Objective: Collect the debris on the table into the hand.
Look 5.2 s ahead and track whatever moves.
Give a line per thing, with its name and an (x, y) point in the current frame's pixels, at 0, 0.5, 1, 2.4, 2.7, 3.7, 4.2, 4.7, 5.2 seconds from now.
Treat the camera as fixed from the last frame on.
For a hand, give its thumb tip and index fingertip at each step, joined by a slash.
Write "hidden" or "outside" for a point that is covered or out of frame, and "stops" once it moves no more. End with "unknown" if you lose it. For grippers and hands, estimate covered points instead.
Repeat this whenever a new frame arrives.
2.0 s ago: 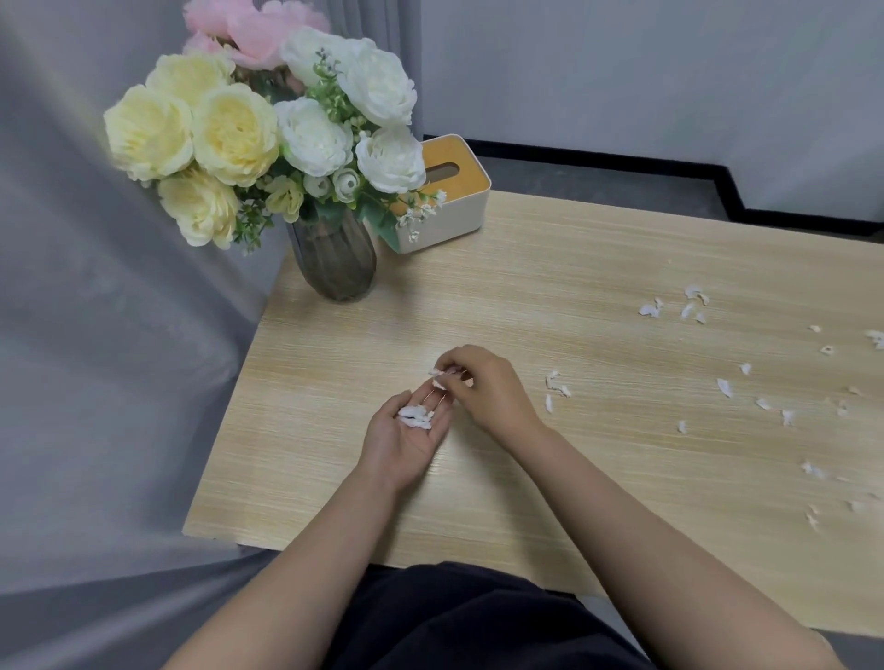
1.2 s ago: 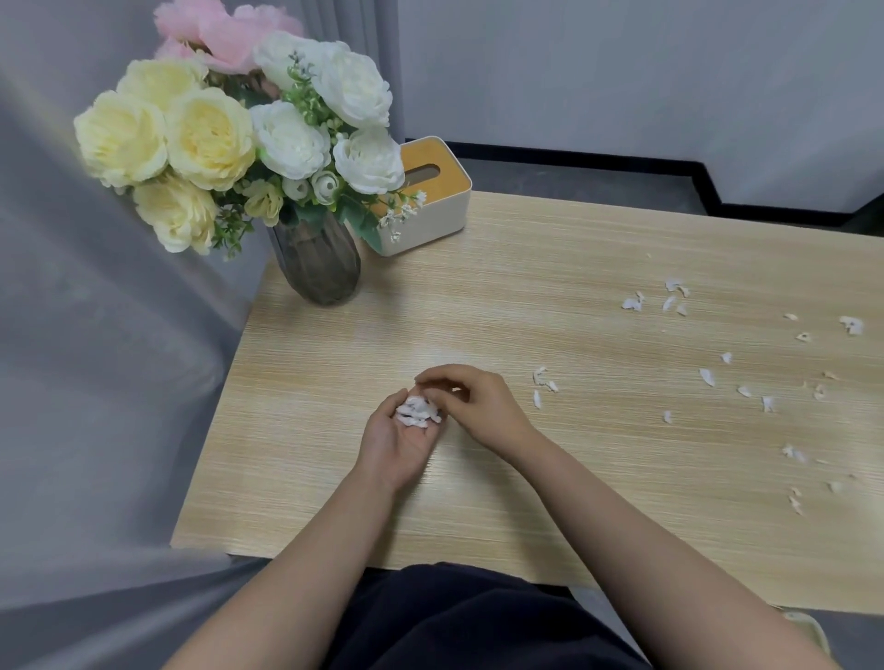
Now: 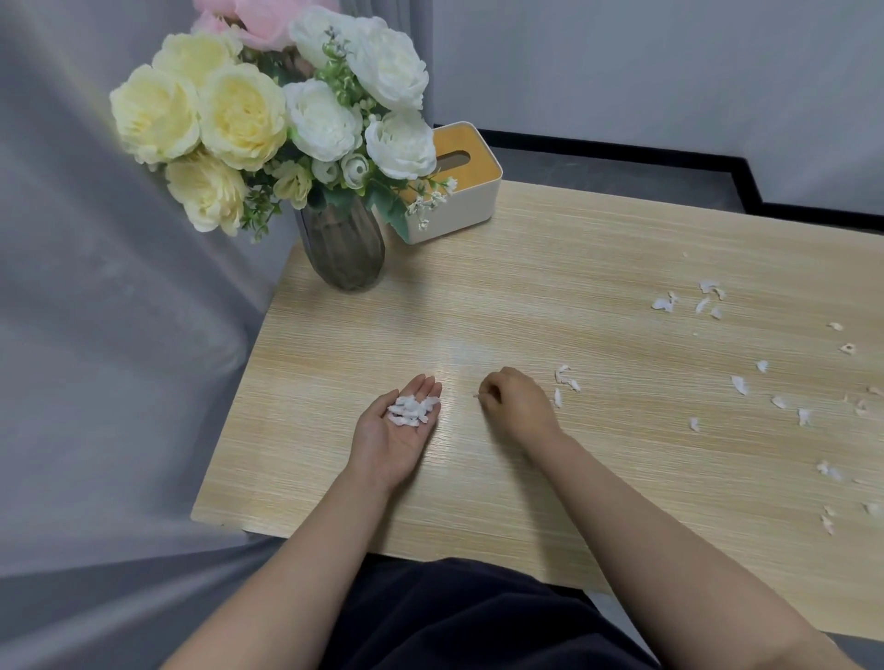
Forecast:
pile of white paper scraps: (412, 410) (415, 414) (393, 416) (325, 430) (331, 424) (420, 408) (478, 417) (504, 432) (524, 435)
left hand: (405, 392)/(429, 379) (408, 394)/(433, 383) (396, 398)/(417, 384) (325, 413)/(345, 397) (330, 407)/(351, 393) (432, 391)/(454, 376) (480, 401)/(502, 386) (506, 415)/(532, 401) (522, 416)/(549, 409)
right hand: (488, 390)/(484, 398) (428, 389)/(418, 390) (408, 412)/(403, 410) (391, 440)/(388, 441) (402, 410)/(398, 398) (419, 419)/(414, 407) (575, 388)/(570, 376) (585, 389)/(579, 391) (541, 419)/(530, 411)

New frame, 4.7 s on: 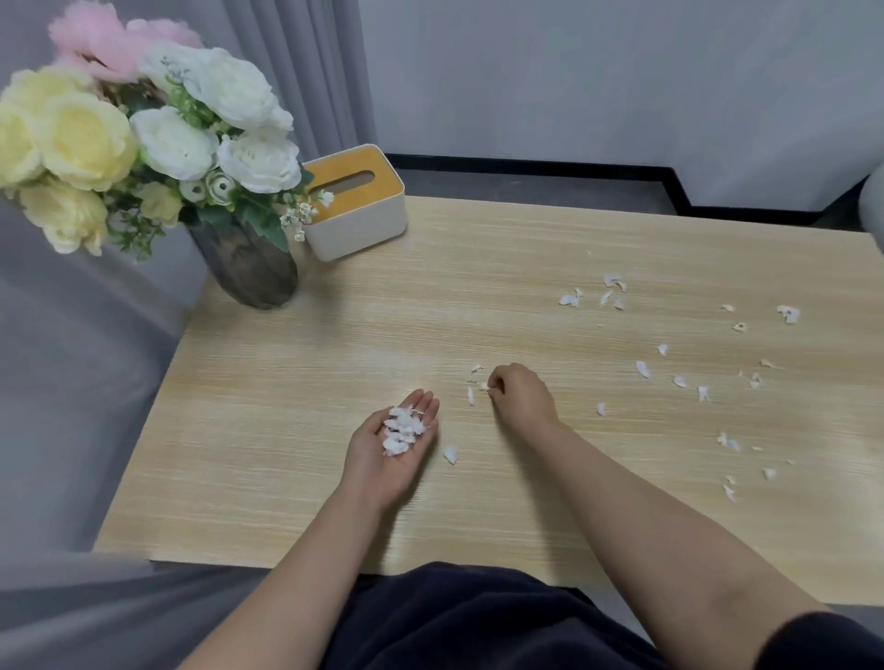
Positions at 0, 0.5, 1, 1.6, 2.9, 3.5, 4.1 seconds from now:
pile of white paper scraps: (403, 430) (427, 432) (417, 428) (406, 430) (391, 443) (391, 449) (413, 428)
narrow white paper scrap: (470, 395) (470, 395) (470, 395) (447, 389) hidden hidden hidden
left hand: (404, 413)/(430, 398) (426, 414)/(449, 404) (414, 415)/(439, 399) (405, 414)/(427, 400) (391, 428)/(415, 412) (389, 431)/(414, 415) (411, 412)/(426, 398)
right hand: (496, 385)/(493, 388) (439, 415)/(430, 408) (490, 386)/(486, 372) (446, 388)/(444, 388) (468, 389)/(468, 386) (450, 450)/(449, 447) (420, 402)/(416, 403)

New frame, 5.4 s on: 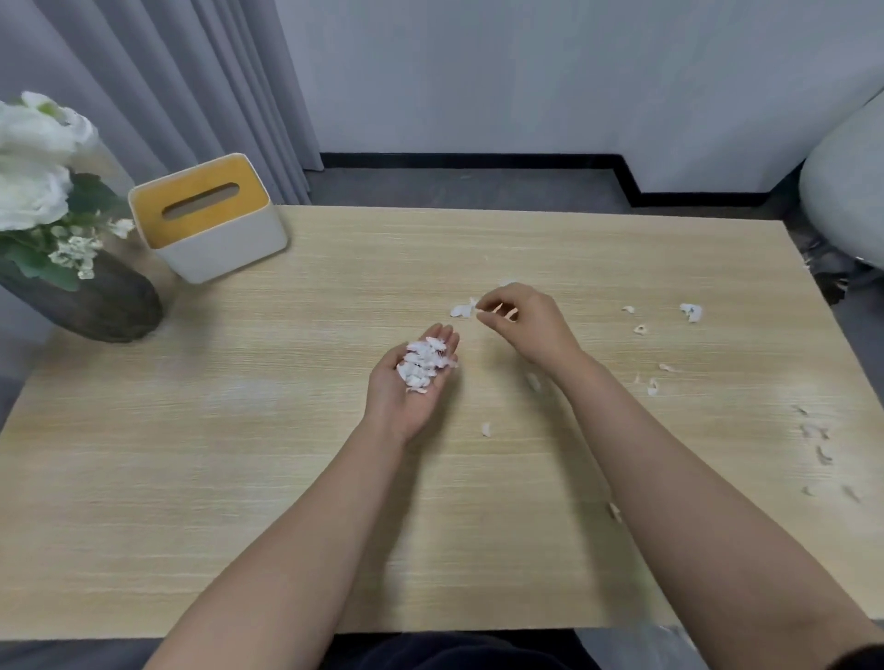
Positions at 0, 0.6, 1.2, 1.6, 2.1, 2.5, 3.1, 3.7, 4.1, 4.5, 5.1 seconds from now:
pile of white paper scraps: (423, 363) (447, 331) (428, 344) (430, 353) (454, 341) (451, 355) (449, 367) (451, 370) (458, 366) (452, 370) (443, 370)
left hand: (419, 349)/(444, 333) (445, 319)/(460, 300) (425, 332)/(440, 312) (435, 329)/(448, 312) (453, 329)/(469, 308) (449, 342)/(465, 323) (445, 355)/(464, 336) (461, 351)/(473, 331) (454, 355)/(474, 333) (451, 356)/(468, 335) (441, 358)/(459, 338)
right hand: (480, 314)/(477, 311) (499, 260)/(497, 256) (483, 254)/(475, 261) (441, 340)/(434, 341) (521, 286)/(512, 279) (522, 292)/(507, 283) (507, 282)/(500, 287) (460, 372)/(447, 365) (515, 303)/(511, 299) (518, 312)/(513, 307) (505, 308)/(500, 311)

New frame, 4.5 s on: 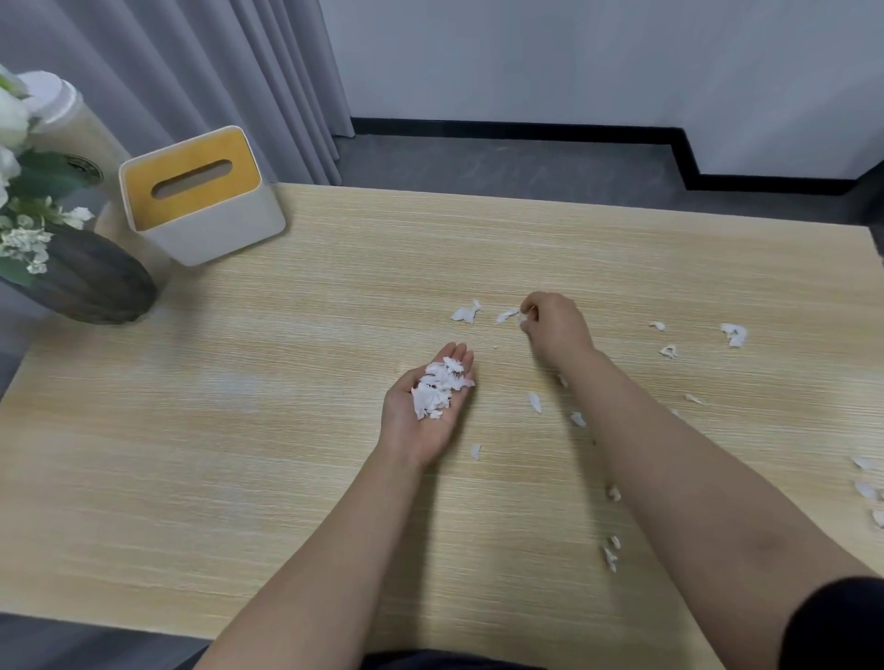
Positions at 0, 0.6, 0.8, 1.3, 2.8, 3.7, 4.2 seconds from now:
pile of white paper scraps: (439, 387) (431, 385) (428, 386) (422, 384) (423, 404) (425, 412) (424, 448)
jagged white paper scrap: (466, 312) (466, 312) (466, 312) (466, 312) (500, 329) (473, 355) hidden
left hand: (439, 372)/(462, 348) (429, 372)/(452, 351) (426, 373)/(449, 353) (433, 368)/(453, 345) (422, 384)/(444, 361) (421, 397)/(444, 377) (416, 415)/(446, 395)
right hand: (528, 320)/(524, 313) (512, 315)/(507, 317) (506, 313)/(495, 311) (430, 404)/(419, 405) (514, 325)/(500, 324) (475, 356)/(472, 358) (436, 442)/(430, 442)

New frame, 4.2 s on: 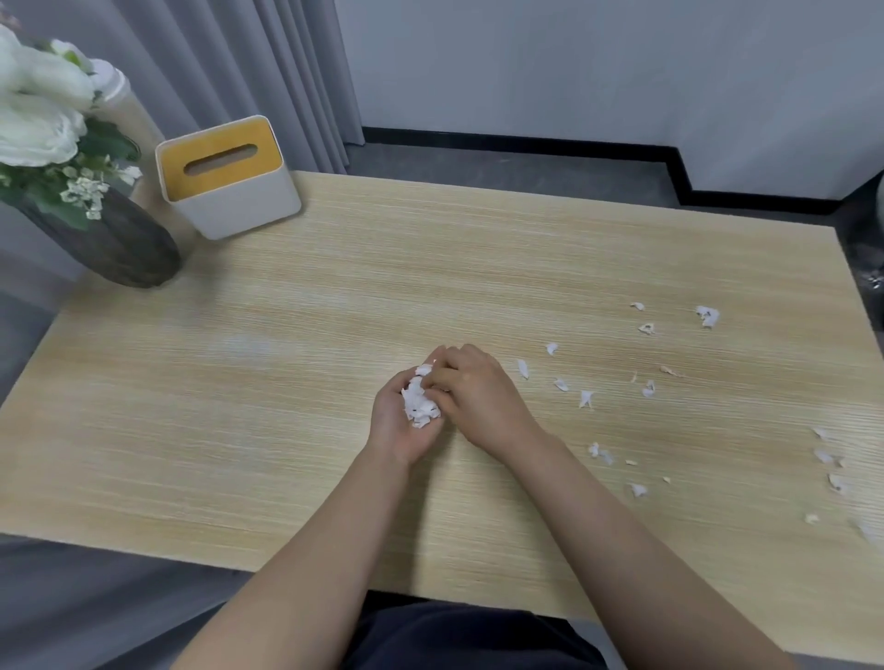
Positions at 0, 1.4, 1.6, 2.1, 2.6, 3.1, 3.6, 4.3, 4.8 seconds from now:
pile of white paper scraps: (420, 399) (406, 420) (416, 414) (421, 408) (467, 390) (489, 388) (487, 408) (500, 419) (491, 411)
small white paper scrap: hidden (471, 399) (445, 403) hidden hidden hidden hidden hidden hidden
left hand: (414, 369)/(442, 354) (405, 401)/(430, 380) (416, 394)/(439, 374) (435, 392)/(459, 372) (469, 375)/(496, 355) (491, 372)/(510, 348) (485, 392)/(507, 368) (506, 394)/(519, 378) (487, 393)/(514, 374)
right hand: (431, 387)/(426, 390) (471, 391)/(467, 393) (445, 403)/(442, 403) (419, 427)/(416, 430) (536, 353)/(532, 352) (552, 350)/(552, 339) (551, 340)/(545, 339) (516, 412)/(503, 407) (530, 371)/(530, 358)

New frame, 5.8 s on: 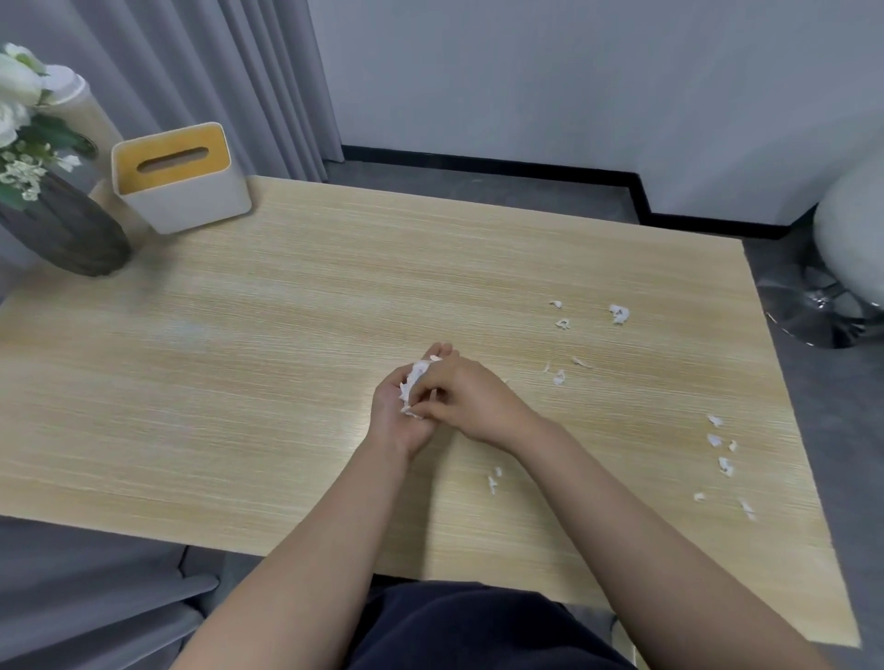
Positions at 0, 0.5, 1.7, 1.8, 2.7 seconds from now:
pile of white paper scraps: (414, 384) (429, 395) (413, 399) (416, 397) (472, 388)
small white paper scrap: (480, 373) (480, 373) (476, 366) (473, 352) hidden
left hand: (430, 371)/(447, 349) (433, 382)/(447, 363) (417, 382)/(428, 368) (418, 382)/(432, 365) (499, 357)/(504, 356)
right hand: (409, 409)/(407, 407) (513, 371)/(505, 364) (482, 362)/(473, 363) (477, 351)/(470, 352) (490, 383)/(481, 384)

